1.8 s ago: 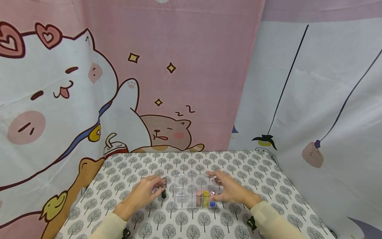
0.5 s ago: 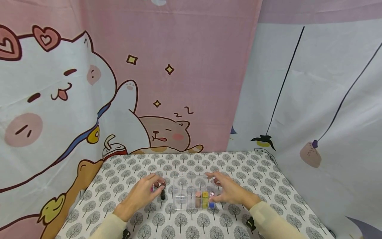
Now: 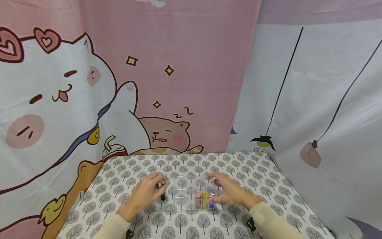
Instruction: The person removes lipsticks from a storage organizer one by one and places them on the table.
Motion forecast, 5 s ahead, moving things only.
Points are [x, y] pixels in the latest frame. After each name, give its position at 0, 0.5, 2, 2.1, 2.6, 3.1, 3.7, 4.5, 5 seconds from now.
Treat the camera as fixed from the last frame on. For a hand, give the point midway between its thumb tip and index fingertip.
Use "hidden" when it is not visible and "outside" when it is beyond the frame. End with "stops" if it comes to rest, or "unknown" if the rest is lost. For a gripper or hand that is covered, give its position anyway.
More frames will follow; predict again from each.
rose gold lipstick: [198, 200] [198, 200] [198, 200] [198, 200] [198, 200] [198, 201] [197, 198] [195, 194] [191, 190]
left hand: [171, 185] [180, 183] [204, 195] [204, 195] [204, 196] [204, 197] [203, 195] [200, 190] [195, 187]

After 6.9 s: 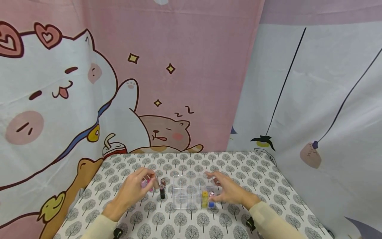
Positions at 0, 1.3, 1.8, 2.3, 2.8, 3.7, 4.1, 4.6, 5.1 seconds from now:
rose gold lipstick: [155, 183] [155, 191] stops
left hand: [158, 179] [159, 187] [159, 187] [166, 181] [181, 184] [209, 194] [211, 195] [211, 194] [209, 190]

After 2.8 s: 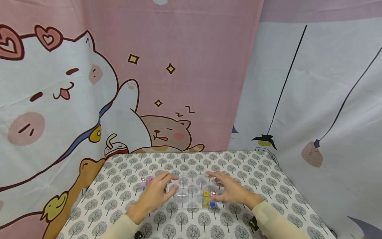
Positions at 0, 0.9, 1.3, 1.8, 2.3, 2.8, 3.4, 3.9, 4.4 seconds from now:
yellow gold lipstick: [206, 199] [206, 199] [206, 199] [206, 197] [203, 193] [196, 189] [177, 189] [157, 192] [149, 191]
left hand: [182, 184] [210, 193] [212, 195] [212, 194] [209, 189] [203, 185] [183, 185] [163, 188] [154, 188]

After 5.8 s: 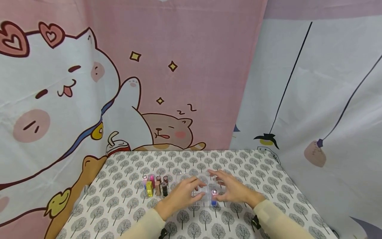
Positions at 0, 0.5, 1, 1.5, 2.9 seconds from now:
pink and blue lipstick: [214, 198] [214, 198] [214, 198] [212, 191] [152, 192]
left hand: [209, 191] [220, 194] [220, 193] [216, 188] [156, 189]

